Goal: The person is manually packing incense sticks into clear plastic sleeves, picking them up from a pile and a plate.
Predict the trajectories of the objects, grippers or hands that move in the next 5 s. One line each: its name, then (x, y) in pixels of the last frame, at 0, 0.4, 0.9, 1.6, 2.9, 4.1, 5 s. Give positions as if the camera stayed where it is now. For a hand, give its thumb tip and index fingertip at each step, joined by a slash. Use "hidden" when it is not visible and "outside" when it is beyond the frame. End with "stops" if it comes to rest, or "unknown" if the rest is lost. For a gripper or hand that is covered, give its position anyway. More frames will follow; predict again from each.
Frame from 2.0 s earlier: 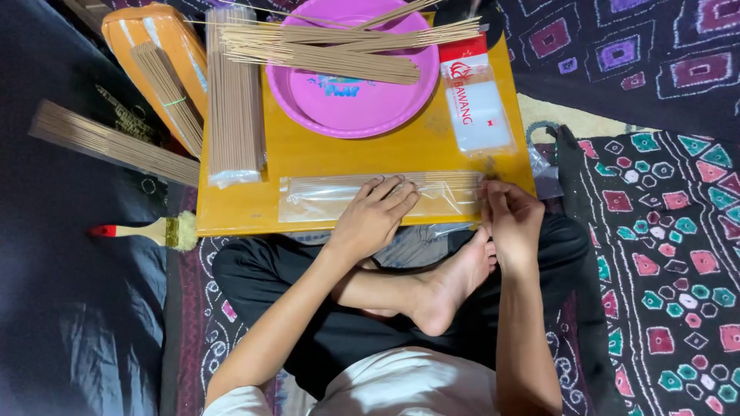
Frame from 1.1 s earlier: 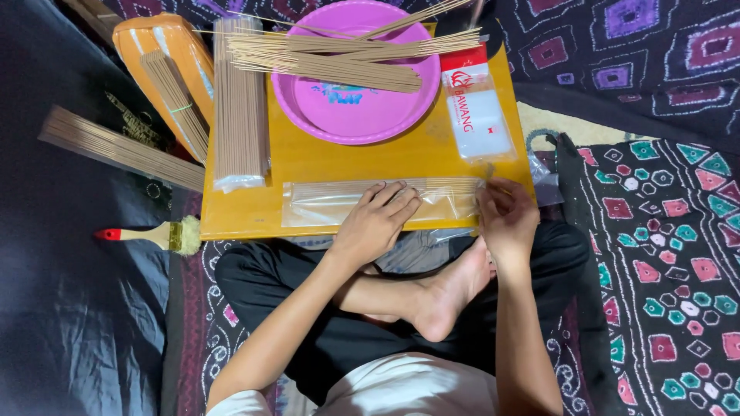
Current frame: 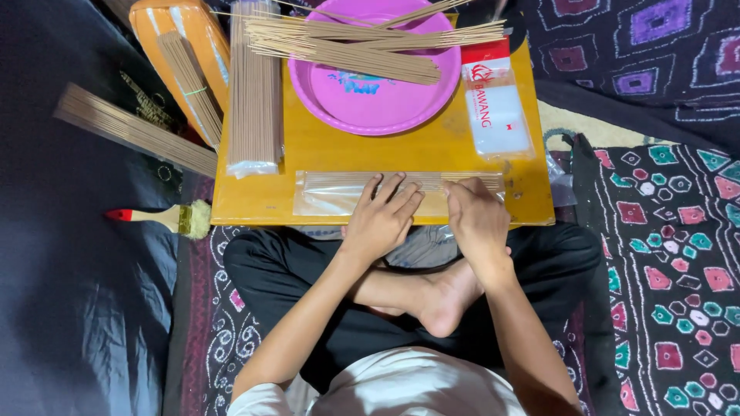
left hand: (412, 205)/(421, 191) (334, 205)/(336, 187) (333, 203)/(332, 185) (340, 130)/(343, 122) (337, 42)/(341, 38) (341, 233)/(337, 218) (403, 237)/(398, 226)
right hand: (451, 192)/(446, 187) (448, 191)/(446, 186) (450, 191)/(443, 179) (445, 102)/(425, 76) (392, 53)/(388, 50) (408, 250)/(399, 239) (426, 234)/(414, 223)

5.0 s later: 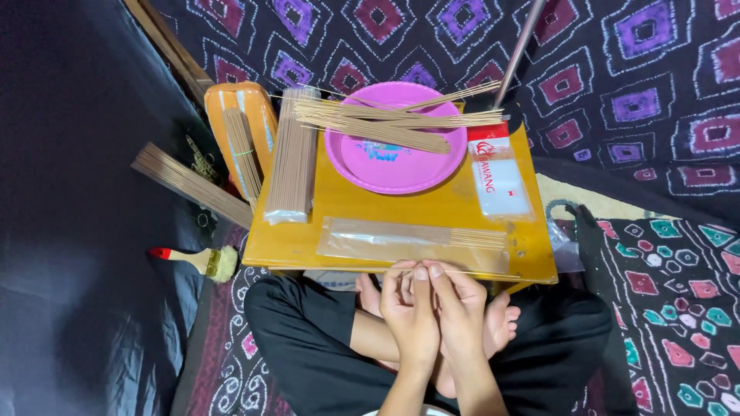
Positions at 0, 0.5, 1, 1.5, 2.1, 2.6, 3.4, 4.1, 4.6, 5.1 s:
thin tan incense stick: (395, 269) (387, 261) (391, 259) (416, 260) (460, 261) (493, 260) (517, 254) (488, 258) (460, 261) (411, 260)
left hand: (414, 271)/(410, 261) (422, 270)/(419, 258) (413, 265)/(412, 256) (414, 265)/(413, 256) (405, 263)/(405, 256) (395, 261)/(397, 254) (394, 262)/(402, 254) (407, 264)/(410, 258) (426, 268)/(426, 261) (409, 263)/(409, 257)
right hand: (435, 273)/(425, 264) (444, 269)/(436, 262) (458, 263)/(450, 260) (447, 268)/(442, 257) (454, 266)/(449, 256) (468, 260)/(460, 258) (472, 260)/(464, 253) (468, 263)/(458, 252) (451, 265)/(440, 259) (461, 265)/(452, 256)

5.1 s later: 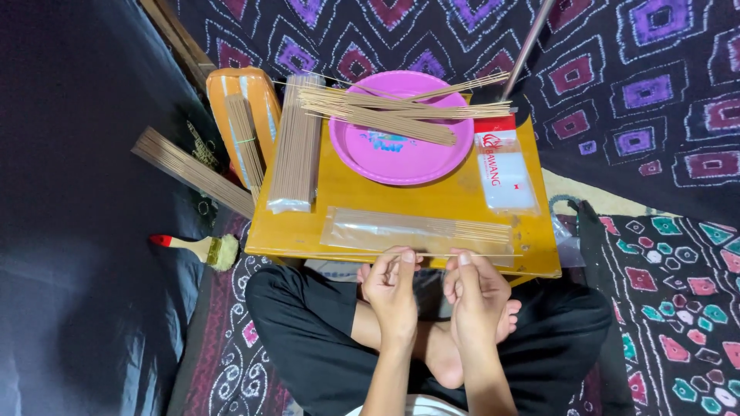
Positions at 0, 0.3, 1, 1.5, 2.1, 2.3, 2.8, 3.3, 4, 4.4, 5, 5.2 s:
thin tan incense stick: (412, 254) (394, 258) (456, 260) (525, 257) (571, 247) (621, 258) (654, 277) (631, 273) (587, 257) (573, 256) (530, 244) (529, 247)
left hand: (410, 257)/(410, 250) (425, 263)/(424, 255) (428, 264)/(428, 256) (419, 262)/(422, 255) (448, 268)/(452, 259) (452, 264)/(458, 255) (448, 242)/(450, 239) (447, 244)/(450, 240) (442, 255)/(452, 244) stops
right hand: (463, 260)/(454, 251) (443, 265)/(435, 258) (450, 264)/(446, 255) (482, 256)/(475, 254) (508, 253)/(497, 251) (550, 256)/(541, 256) (572, 257)/(558, 258) (572, 259)/(558, 258) (517, 256)/(510, 254) (506, 251)/(502, 251) (515, 246)/(505, 247) (525, 246)/(508, 249)

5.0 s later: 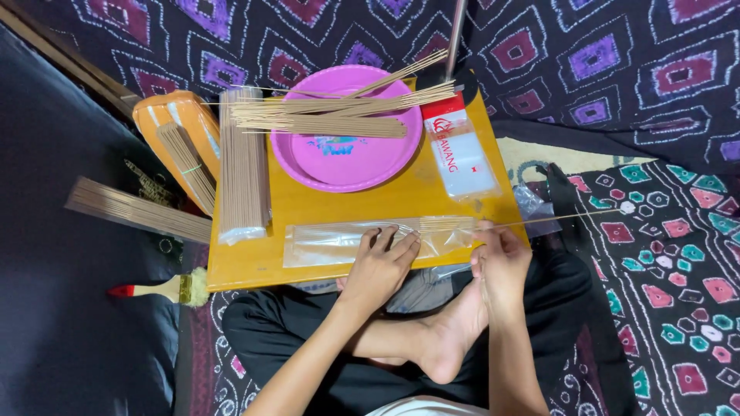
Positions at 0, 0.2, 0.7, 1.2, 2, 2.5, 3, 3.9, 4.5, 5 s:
thin tan incense stick: (499, 225) (499, 228) (493, 227) (480, 227) (428, 235) (398, 235) (383, 235) (378, 234) hidden hidden
left hand: (409, 253)/(418, 242) (407, 251)/(419, 240) (406, 253)/(419, 237) (405, 253)/(420, 237) (405, 258)/(419, 237) (405, 258)/(419, 236) (405, 257)/(419, 234) (406, 257)/(419, 235) (405, 259)/(418, 237) (356, 255)/(355, 236)
right hand: (485, 229)/(475, 233) (495, 228)/(478, 234) (506, 224)/(491, 223) (509, 224)/(492, 226) (492, 228)/(477, 229) (493, 227)/(476, 227) (489, 226)/(473, 228) (476, 231)/(468, 227) (426, 227)/(422, 225) (429, 228)/(425, 220)

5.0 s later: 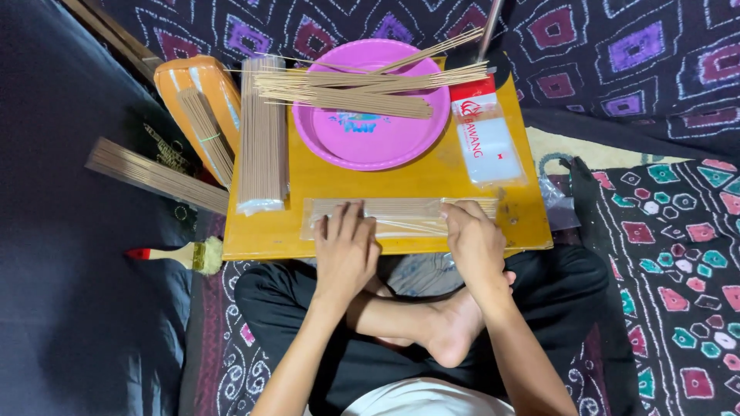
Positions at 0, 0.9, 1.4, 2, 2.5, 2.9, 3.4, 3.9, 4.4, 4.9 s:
thin tan incense stick: hidden hidden hidden hidden (359, 115) (383, 217) (355, 240) (384, 237) (438, 229) (480, 220)
left hand: (373, 238)/(373, 219) (351, 221)/(346, 206) (346, 100)/(354, 101) (346, 100)/(353, 99) (339, 130)/(349, 117) (342, 211)/(338, 205) (391, 243)/(391, 227) (399, 241)/(401, 232) (391, 240)/(394, 230) (392, 238)/(395, 230)
right hand: (447, 218)/(443, 210) (485, 184)/(487, 188) (401, 113)/(403, 118) (401, 102)/(401, 107) (414, 108)/(408, 101) (439, 226)/(424, 225) (431, 235)/(418, 228) (443, 236)/(438, 230) (449, 233)/(443, 222) (443, 232)/(437, 219)

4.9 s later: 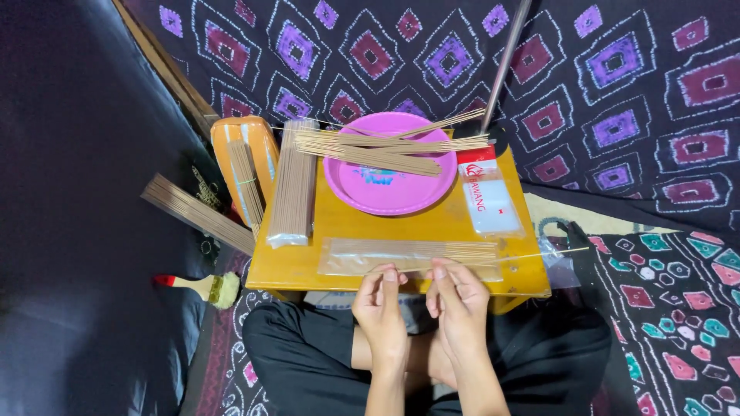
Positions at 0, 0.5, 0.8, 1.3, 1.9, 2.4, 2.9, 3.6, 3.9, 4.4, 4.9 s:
thin tan incense stick: (472, 262) (476, 261) (453, 264) (398, 273) (373, 279) (416, 272) (469, 269) (510, 262) (538, 259) (630, 292) (633, 287)
left hand: (393, 274)/(396, 268) (370, 271)/(377, 262) (378, 270)/(383, 263) (401, 274)/(404, 269) (413, 280)/(414, 271) (400, 277)/(397, 267) (405, 280)/(406, 273) (404, 278)/(419, 269) (425, 280)/(440, 272) (434, 268)/(441, 263) (434, 270)/(437, 267)
right hand: (439, 273)/(434, 261) (464, 264)/(455, 256) (468, 264)/(456, 257) (444, 273)/(435, 264) (438, 277)/(434, 268) (447, 272)/(441, 264) (450, 273)/(446, 268) (489, 267)/(482, 258) (485, 271)/(480, 263) (580, 278)/(572, 278) (576, 278)/(568, 282)

